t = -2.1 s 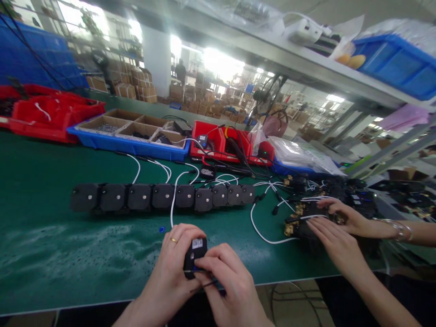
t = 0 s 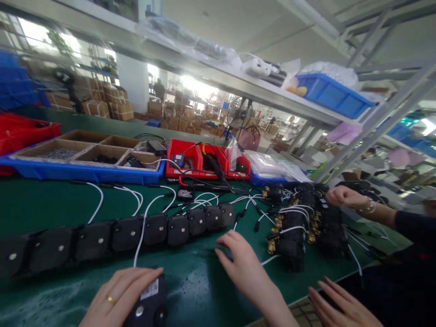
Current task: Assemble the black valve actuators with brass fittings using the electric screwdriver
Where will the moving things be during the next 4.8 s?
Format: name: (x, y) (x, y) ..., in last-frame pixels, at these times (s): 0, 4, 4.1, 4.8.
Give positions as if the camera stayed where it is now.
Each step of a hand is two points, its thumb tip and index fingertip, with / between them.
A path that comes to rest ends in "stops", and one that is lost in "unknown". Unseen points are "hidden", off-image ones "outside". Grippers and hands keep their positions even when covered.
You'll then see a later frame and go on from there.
black valve actuator body with brass fitting: hidden hidden (156, 304) (166, 299)
black actuator cover: hidden hidden (158, 301) (167, 295)
electric screwdriver with red-taped cord: hidden (242, 273) (233, 274) (264, 226)
small round black knob: hidden hidden (166, 311) (178, 306)
right hand: (224, 243)/(218, 242) (277, 245)/(251, 219) (265, 271)/(256, 225) (314, 152)/(255, 196)

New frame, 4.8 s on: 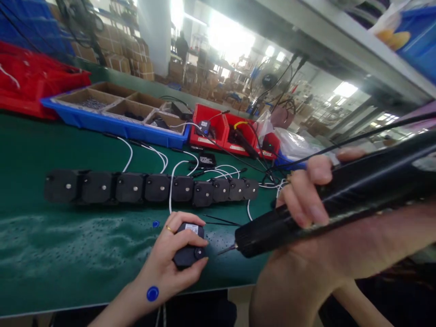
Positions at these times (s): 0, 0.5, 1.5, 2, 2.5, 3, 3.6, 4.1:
black valve actuator body with brass fitting: (189, 246) (188, 244) (199, 248) (201, 248) (191, 248) (180, 247) (196, 248) (190, 246)
black actuator cover: (190, 243) (189, 242) (200, 248) (201, 248) (193, 247) (182, 246) (197, 244) (191, 243)
electric screwdriver with red-taped cord: (337, 200) (431, 139) (318, 204) (321, 198) (338, 198) (262, 203) (271, 205) (271, 205)
small round black knob: (199, 253) (198, 251) (209, 249) (211, 248) (203, 250) (192, 247) (210, 247) (242, 229)
round blue sticker: (153, 293) (154, 292) (171, 290) (175, 288) (163, 292) (143, 297) (164, 295) (156, 289)
left hand: (198, 251)/(203, 249) (197, 247)/(204, 247) (204, 244)/(208, 245) (206, 245)/(209, 247) (200, 243)/(203, 248) (193, 242)/(195, 245) (200, 248)/(209, 228) (200, 253)/(205, 226)

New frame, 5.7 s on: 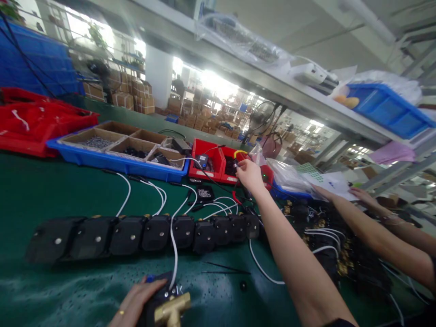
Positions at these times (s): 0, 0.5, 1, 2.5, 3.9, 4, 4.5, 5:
black valve actuator body with brass fitting: hidden hidden (167, 315) (187, 307) (190, 314) (190, 313) (189, 314) (218, 315)
black actuator cover: hidden hidden outside (170, 323) outside outside outside outside
electric screwdriver with yellow-taped cord: (240, 177) (244, 177) (320, 170) (369, 287) (335, 270) (334, 268) (332, 271) (380, 305)
right hand: (231, 166)/(235, 165) (235, 160)/(240, 159) (345, 132)/(317, 145) unknown

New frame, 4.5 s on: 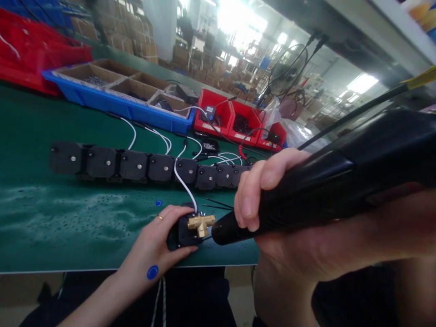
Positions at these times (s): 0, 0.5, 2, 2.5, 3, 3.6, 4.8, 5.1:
black valve actuator body with brass fitting: (189, 229) (213, 233) (210, 234) (210, 231) (201, 232) (192, 226) (185, 224) (187, 225)
black actuator cover: (174, 236) (200, 241) (199, 243) (198, 239) (192, 238) (180, 231) hidden hidden
electric screwdriver with yellow-taped cord: hidden hidden hidden hidden hidden hidden (402, 187) (389, 169)
round blue sticker: (152, 272) (183, 278) (181, 280) (171, 275) (173, 267) (155, 255) (132, 248) (135, 246)
left hand: (190, 241)/(194, 215) (208, 246)/(216, 221) (206, 247)/(216, 220) (197, 246)/(214, 220) (202, 236)/(213, 218) (193, 236)/(202, 214) (187, 228)/(190, 208) (192, 229)/(195, 207)

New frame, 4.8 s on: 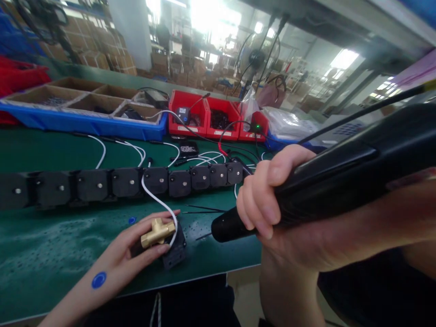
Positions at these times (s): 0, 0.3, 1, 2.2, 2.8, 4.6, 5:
black valve actuator body with brass fitting: (163, 240) (164, 241) (165, 240) (140, 253) (152, 262) (169, 238) (170, 241)
black actuator cover: hidden hidden hidden hidden (133, 271) (186, 237) (186, 239)
round blue sticker: (99, 280) (99, 278) (104, 280) (55, 312) (90, 324) hidden (123, 288)
left hand: (165, 244)/(171, 220) (168, 245)/(174, 218) (173, 243)/(179, 228) (133, 266)/(147, 228) (142, 272)/(155, 246) (150, 260)/(152, 243) (164, 248)/(182, 223)

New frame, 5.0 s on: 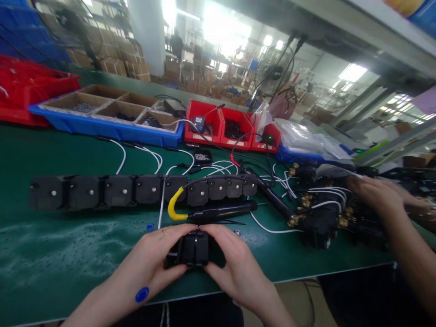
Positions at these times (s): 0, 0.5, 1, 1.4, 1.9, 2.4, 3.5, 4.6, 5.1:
black valve actuator body with brass fitting: (187, 249) (187, 247) (173, 243) (179, 244) (174, 241) (167, 246) (163, 247) hidden hidden
black actuator cover: (202, 249) (202, 248) (226, 239) (223, 244) (220, 244) (211, 246) (226, 235) (391, 155) (321, 169)
round blue sticker: (142, 294) (143, 297) (123, 288) (121, 291) (117, 290) (107, 303) hidden hidden hidden
left hand: (179, 256)/(198, 231) (181, 253)/(193, 228) (176, 254)/(183, 226) (187, 256)/(187, 227) (183, 250)/(179, 224) (175, 254)/(174, 228) (168, 255)/(165, 230) unknown
right hand: (205, 257)/(196, 234) (209, 255)/(203, 233) (222, 253)/(222, 227) (218, 256)/(222, 229) (215, 257)/(220, 228) (212, 254)/(214, 233) (218, 242)/(231, 220) unknown

